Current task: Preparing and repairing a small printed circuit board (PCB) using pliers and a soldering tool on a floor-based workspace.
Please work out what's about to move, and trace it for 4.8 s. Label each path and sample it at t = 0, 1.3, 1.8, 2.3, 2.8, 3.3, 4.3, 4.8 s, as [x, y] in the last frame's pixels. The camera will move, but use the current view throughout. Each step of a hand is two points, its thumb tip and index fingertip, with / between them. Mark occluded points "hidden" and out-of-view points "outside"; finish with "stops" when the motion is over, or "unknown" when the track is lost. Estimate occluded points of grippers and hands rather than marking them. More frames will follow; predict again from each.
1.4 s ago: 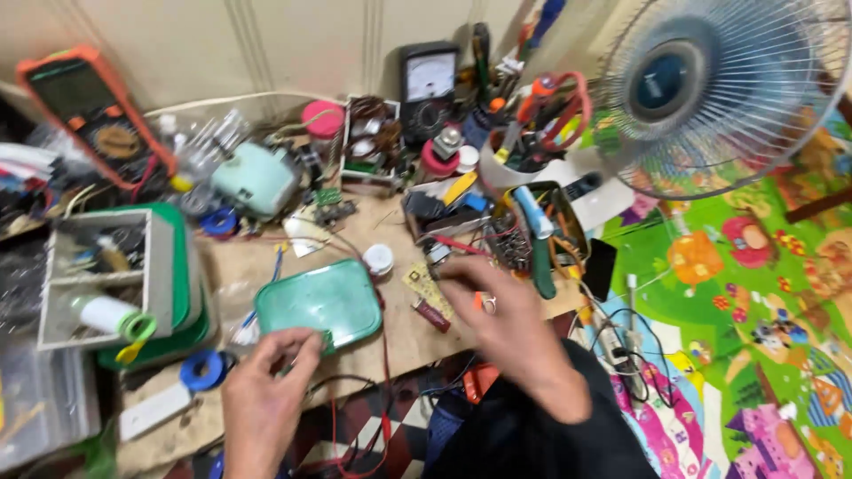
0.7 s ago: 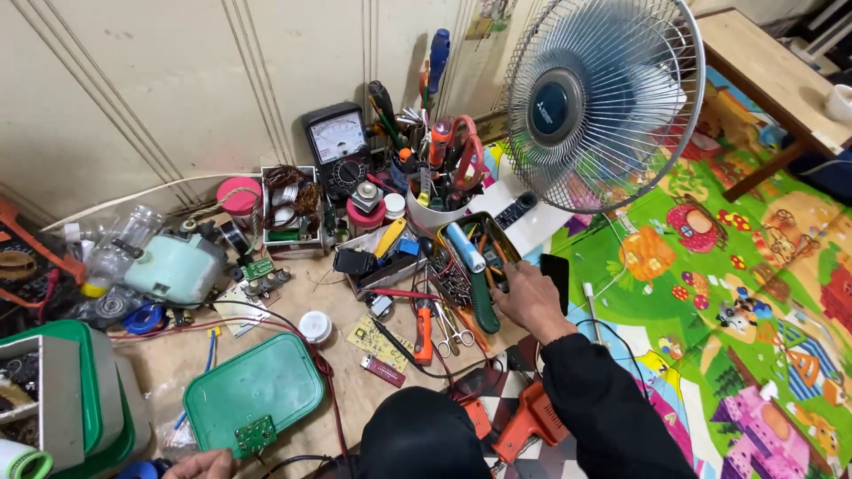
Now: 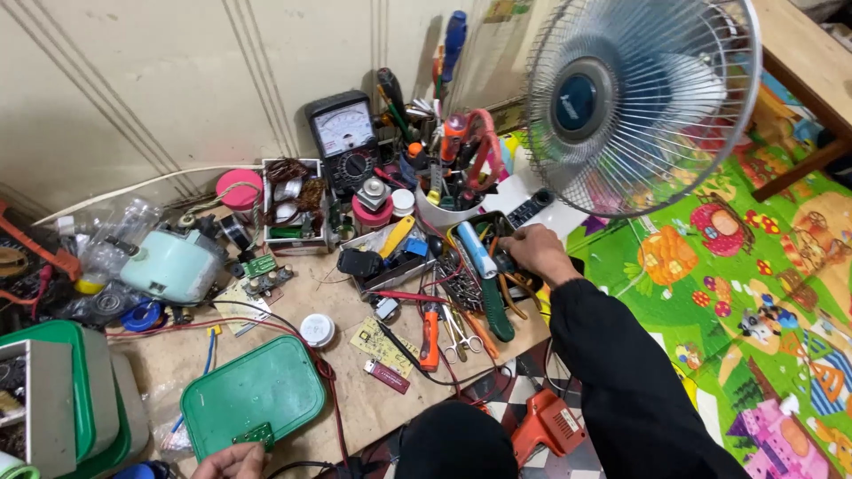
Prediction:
orange-handled cutting pliers: [501, 247] outside [292, 472] [294, 469] [294, 470] [297, 473] [300, 427] [308, 414]
left hand: [255, 448]/[247, 454] [242, 475]/[251, 465] [240, 475]/[251, 459] [243, 473]/[251, 458] [243, 473]/[250, 458] [241, 478]/[249, 465] [271, 421]/[273, 419] [275, 409]/[277, 410]
right hand: [504, 242]/[512, 249] outside outside/[283, 457] outside outside/[283, 473] outside/[279, 465] [294, 451]/[289, 431] [300, 430]/[298, 423]

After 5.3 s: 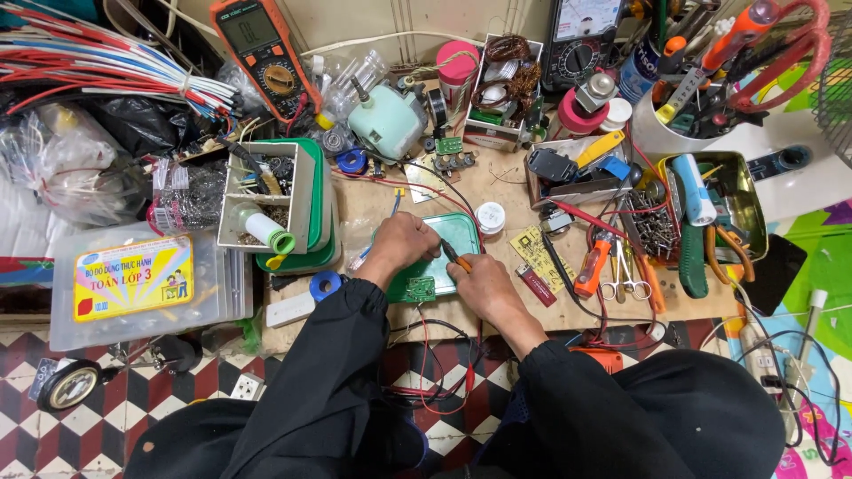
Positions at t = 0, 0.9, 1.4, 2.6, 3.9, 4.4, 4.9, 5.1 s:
orange-handled cutting pliers: [457, 259] [454, 256] [478, 254] [445, 254] [436, 267] [430, 270] [423, 272] [423, 272]
small green circuit board with wires: [419, 289] [419, 289] [419, 289] [419, 289] [404, 305] stops
left hand: [437, 250]/[439, 250] [434, 247]/[437, 248] [417, 254]/[422, 246] [366, 297]/[366, 271] [405, 302]/[403, 286] stops
right hand: [452, 270]/[451, 275] [453, 270]/[451, 276] [462, 267]/[459, 269] [423, 280]/[430, 259] [415, 291]/[424, 271] [412, 294]/[419, 276] [411, 297]/[413, 282] [412, 297]/[413, 282]

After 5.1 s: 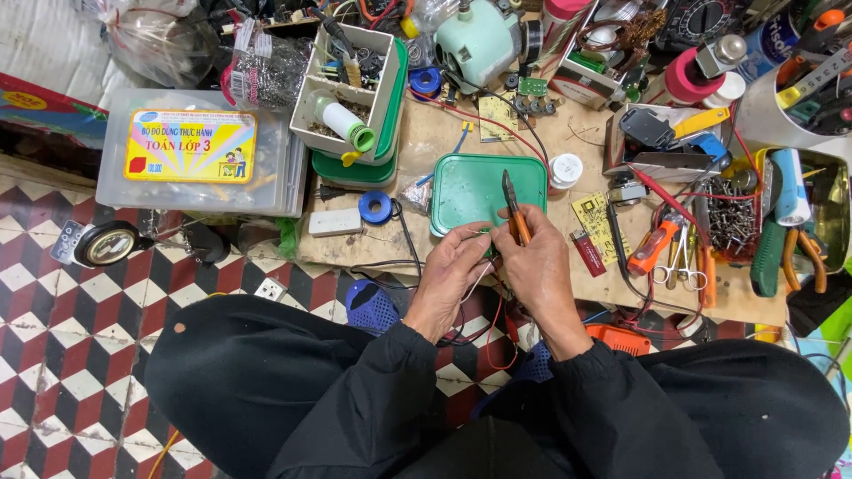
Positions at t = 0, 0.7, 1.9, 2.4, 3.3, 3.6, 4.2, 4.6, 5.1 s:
orange-handled cutting pliers: [514, 212] [530, 210] stops
left hand: [485, 240]/[487, 223] [474, 232]/[482, 223] [480, 234]/[486, 222] [483, 233]/[488, 222] [471, 229]/[485, 223] stops
right hand: [496, 234]/[499, 220] [507, 226]/[513, 214] stops

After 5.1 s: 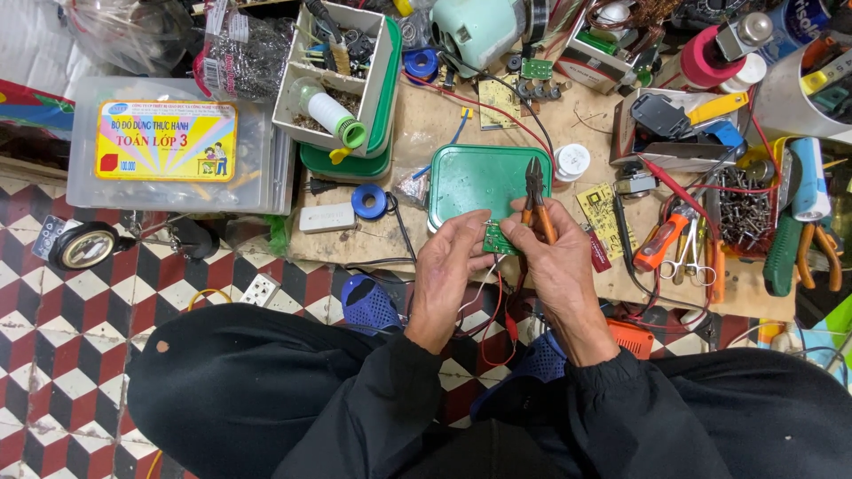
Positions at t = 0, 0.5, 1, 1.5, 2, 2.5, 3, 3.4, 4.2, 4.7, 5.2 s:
left hand: [472, 222]/[485, 213] [486, 239]/[490, 218] [487, 231]/[487, 221] [486, 228]/[485, 220] [484, 227]/[485, 217] [484, 228]/[485, 218] [483, 227]/[484, 217] stops

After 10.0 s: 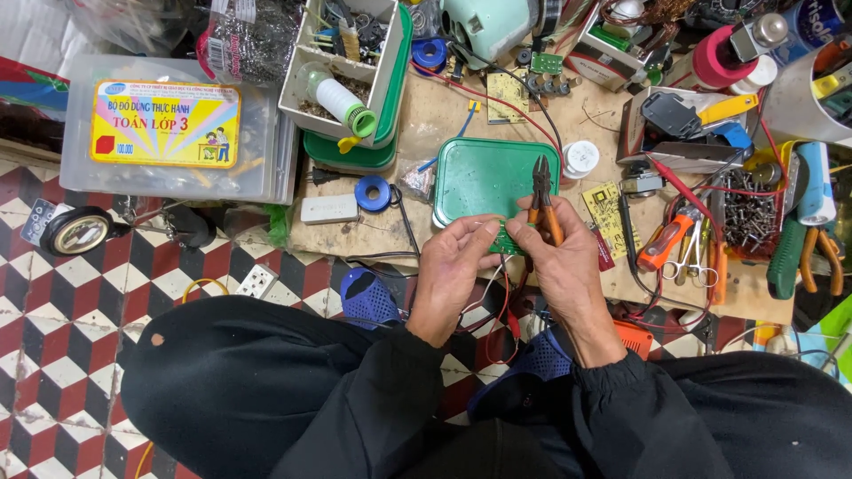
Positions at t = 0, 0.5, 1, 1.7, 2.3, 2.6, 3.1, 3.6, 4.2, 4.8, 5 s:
orange-handled cutting pliers: [542, 204] [545, 205] [543, 204] [545, 205] [544, 205] [542, 204] [545, 205] [549, 204] [548, 204] [544, 202] [529, 190]
small green circuit board with wires: [505, 239] [506, 239] [505, 239] [506, 239] [507, 240] [506, 240] [508, 238] [507, 238] [508, 238] [499, 236] [468, 231]
left hand: [492, 226]/[497, 220] [481, 223]/[499, 221] [487, 227]/[498, 220] [482, 223]/[499, 219] [496, 228]/[499, 223] [494, 228]/[498, 222] [489, 227]/[491, 222] [492, 225]/[493, 219] [492, 226]/[494, 216] [484, 225]/[484, 215] [452, 224]/[451, 214]
right hand: [509, 225]/[523, 205] [509, 225]/[523, 205] [511, 224]/[525, 205] [509, 224]/[523, 205] [510, 225]/[522, 205] [509, 226]/[522, 206] [518, 222]/[521, 202] [530, 226]/[527, 199] [533, 226]/[528, 199] [546, 206]/[527, 197] [525, 203]/[528, 188]

